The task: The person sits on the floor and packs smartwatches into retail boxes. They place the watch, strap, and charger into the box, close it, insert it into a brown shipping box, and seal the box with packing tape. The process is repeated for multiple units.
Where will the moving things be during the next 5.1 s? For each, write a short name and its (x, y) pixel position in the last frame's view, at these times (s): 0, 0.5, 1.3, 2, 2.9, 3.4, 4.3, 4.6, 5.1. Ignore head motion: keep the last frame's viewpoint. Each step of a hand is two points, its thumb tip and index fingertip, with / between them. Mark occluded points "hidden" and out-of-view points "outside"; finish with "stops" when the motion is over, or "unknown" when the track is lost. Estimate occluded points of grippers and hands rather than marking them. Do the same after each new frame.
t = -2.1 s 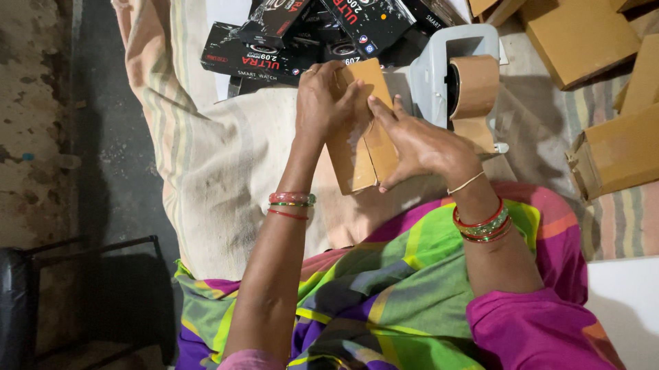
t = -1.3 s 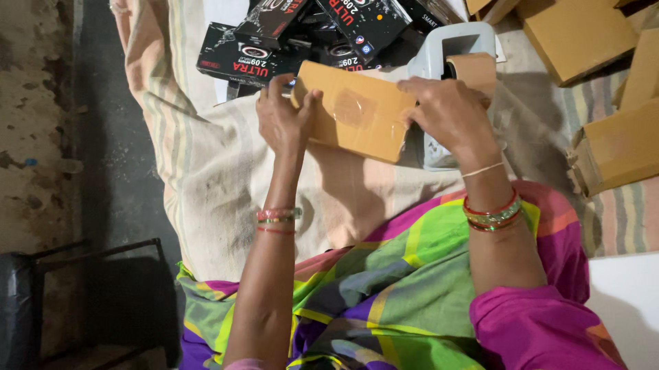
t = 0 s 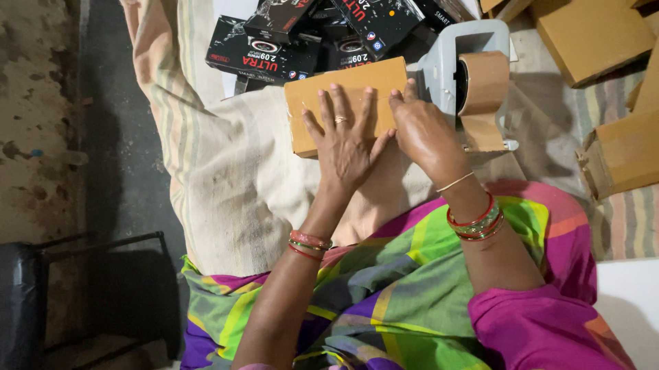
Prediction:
small piece of brown tape: hidden hidden (490, 143) (494, 152) (501, 160) (422, 158) (353, 104) hidden hidden
left hand: (384, 128)/(362, 90) (395, 136)/(374, 84) (395, 131)/(373, 82) (397, 130)/(375, 82) (397, 134)/(372, 83) (385, 135)/(351, 101) (346, 139)/(323, 76) (341, 138)/(315, 75) (339, 134)/(334, 82)
right hand: (399, 122)/(396, 92) (443, 113)/(447, 95) (505, 128)/(506, 129) (494, 158)/(496, 163) (493, 167)/(501, 169) (433, 159)/(433, 151) (369, 99)/(380, 40) (358, 130)/(356, 98) (352, 127)/(360, 85)

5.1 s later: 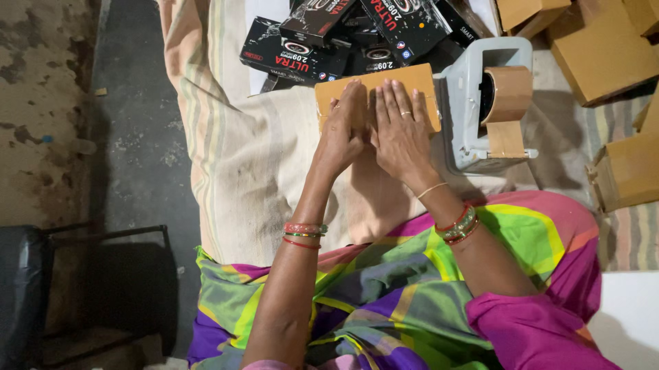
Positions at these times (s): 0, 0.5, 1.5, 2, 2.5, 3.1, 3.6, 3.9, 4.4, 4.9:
brown cardboard shipping box: (377, 107) (374, 104) (372, 104) (367, 105) (365, 107) (365, 125) (363, 119) (365, 126) (360, 129) (364, 125)
left hand: (357, 132)/(358, 82) (364, 129)/(369, 88) (385, 119)/(351, 85) (352, 112)/(300, 97) (325, 119)/(307, 91) (347, 141)/(342, 116) (376, 124)/(353, 87) (372, 123)/(325, 82) (308, 118)/(296, 108) (348, 128)/(318, 103)
right hand: (371, 127)/(382, 87) (375, 131)/(382, 97) (391, 119)/(406, 82) (399, 116)/(432, 86) (413, 105)/(427, 84) (398, 122)/(404, 96) (384, 122)/(393, 84) (399, 108)/(422, 76) (419, 111)/(419, 96) (363, 133)/(359, 104)

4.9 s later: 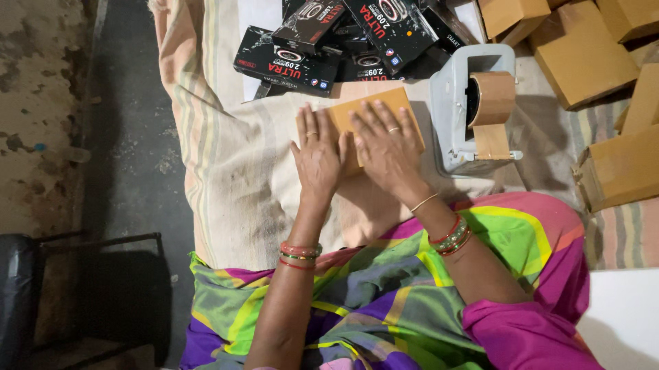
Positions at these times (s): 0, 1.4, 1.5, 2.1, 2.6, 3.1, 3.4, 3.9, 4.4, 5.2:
brown cardboard shipping box: (360, 132) (365, 147) (365, 148) (374, 142) (359, 147) (363, 142) (367, 141) (372, 130) stops
small piece of brown tape: hidden (369, 144) (367, 145) (381, 142) (366, 145) (371, 140) (374, 140) (378, 129) stops
left hand: (344, 134)/(316, 111) (347, 163)/(323, 127) (357, 160)/(327, 124) (370, 131)/(314, 103) (343, 134)/(317, 133) (345, 128)/(312, 149) (347, 125)/(315, 141) (356, 124)/(299, 103) (362, 127)/(304, 106) (356, 135)/(325, 143)
right hand: (359, 139)/(355, 111) (396, 142)/(393, 109) (381, 141)/(388, 106) (401, 109)/(416, 82) (404, 111)/(410, 103) (406, 109)/(420, 93) (407, 105)/(420, 94) (406, 99)/(432, 69) (365, 120)/(359, 86) (393, 111)/(425, 80)

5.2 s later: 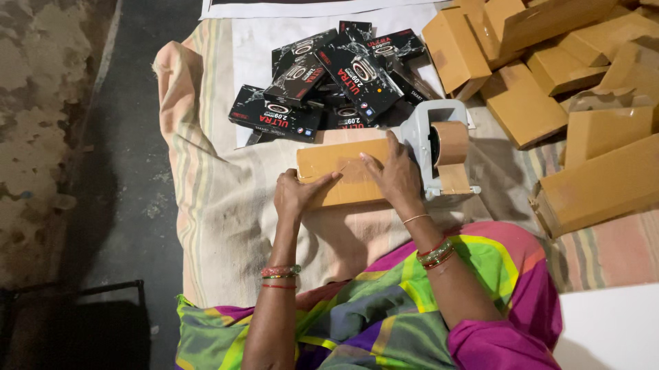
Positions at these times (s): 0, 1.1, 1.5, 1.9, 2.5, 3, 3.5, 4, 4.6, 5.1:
brown cardboard shipping box: (346, 173) (346, 175) (346, 169) (340, 166) (312, 149) (236, 23) (265, 34) stops
small piece of brown tape: (352, 170) (351, 168) (351, 167) (340, 163) (319, 154) (288, 85) (259, 21) stops
black smartwatch retail box: (295, 78) (295, 78) (295, 78) (295, 78) (295, 78) (295, 78) (299, 71) (307, 101) (355, 144) (351, 154)
left hand: (335, 177)/(307, 185) (346, 171)/(307, 148) (317, 166)/(293, 161) (315, 187)/(286, 157) (280, 166)/(277, 163) (219, 41)/(234, 44) (313, 106)/(266, 82) (318, 145)/(281, 131) (334, 186)/(328, 174) (342, 171)/(337, 156)
right hand: (366, 156)/(390, 131) (356, 166)/(366, 137) (384, 153)/(391, 136) (367, 178)/(386, 131) (382, 166)/(398, 121) (356, 178)/(370, 137) (353, 178)/(362, 142) (355, 171)/(364, 141) (349, 184)/(370, 142) (355, 180)/(367, 150)

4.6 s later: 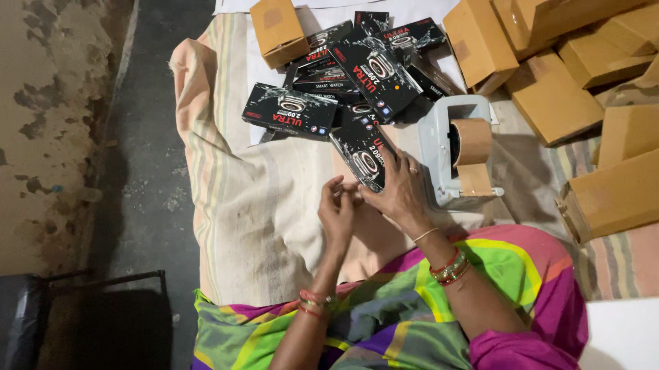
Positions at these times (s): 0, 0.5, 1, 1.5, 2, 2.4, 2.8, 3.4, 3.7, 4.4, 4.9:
black smartwatch retail box: (367, 152) (363, 162) (363, 162) (372, 157) (388, 152) (382, 157) (374, 150) (363, 208) stops
white plastic tray: hidden hidden hidden (360, 174) (352, 176) (347, 174) (328, 185) (353, 165) (372, 157) (369, 137) (395, 132)
smartwatch body: hidden hidden hidden (340, 144) (331, 146) (323, 147) (301, 159) hidden hidden (333, 135) (320, 148)
black watch strap: hidden hidden hidden hidden (373, 192) (370, 190) (352, 198) (368, 160) (382, 150) (343, 171) (317, 185)
white charging cable: hidden hidden hidden (371, 186) (355, 193) (351, 192) (338, 205) (353, 197) (367, 187) (378, 181) (350, 187)
white paper leaflet: hidden hidden hidden hidden hidden hidden hidden (342, 150) (358, 145) (354, 166) (327, 179)
left hand: (347, 190)/(341, 177) (356, 175)/(350, 158) (352, 176)/(344, 156) (343, 181)/(335, 158) (337, 172)/(334, 157) (330, 173)/(327, 156) (309, 186)/(309, 170) (334, 163)/(329, 146) (340, 143)/(336, 128) (324, 148)/(345, 134) (298, 167)/(316, 144)
right hand: (362, 188)/(384, 145) (368, 185)/(381, 152) (368, 185)/(377, 154) (374, 175)/(383, 146) (406, 157)/(401, 147) (400, 165)/(404, 141) (392, 168)/(388, 148) (394, 163)/(381, 159) (400, 174)/(399, 146) (397, 170)/(391, 140) (425, 153)/(420, 129)

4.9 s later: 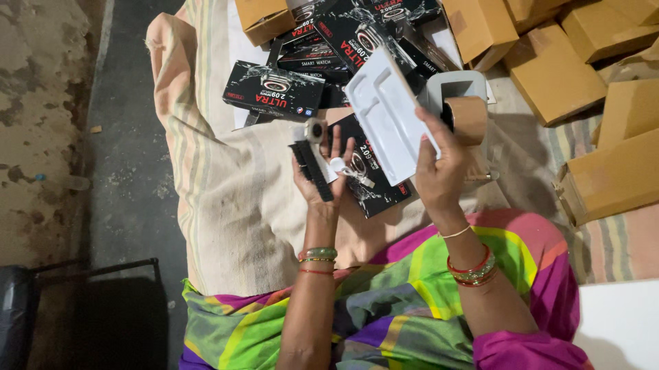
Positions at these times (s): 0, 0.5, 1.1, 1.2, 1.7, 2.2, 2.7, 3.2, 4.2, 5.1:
white plastic tray: (391, 115) (365, 140) stops
smartwatch body: (314, 131) (304, 139) (305, 138) (307, 138) (311, 143) (324, 144) (330, 144) (389, 118) (368, 139) (347, 115)
white charging cable: (348, 172) (337, 178) (328, 175) (331, 177) (366, 150) (364, 155) (363, 159) stops
white paper leaflet: (322, 164) (314, 172) (314, 170) (313, 169) (315, 168) (310, 147) stops
right hand: (426, 136)/(421, 109) (400, 158)/(390, 133) (341, 186)/(339, 169) (339, 186)/(338, 174) (366, 156)/(376, 146) (325, 165)/(325, 138) (328, 149)/(337, 127) (427, 100)/(387, 92) (361, 148)/(369, 106) (347, 100)/(349, 100)

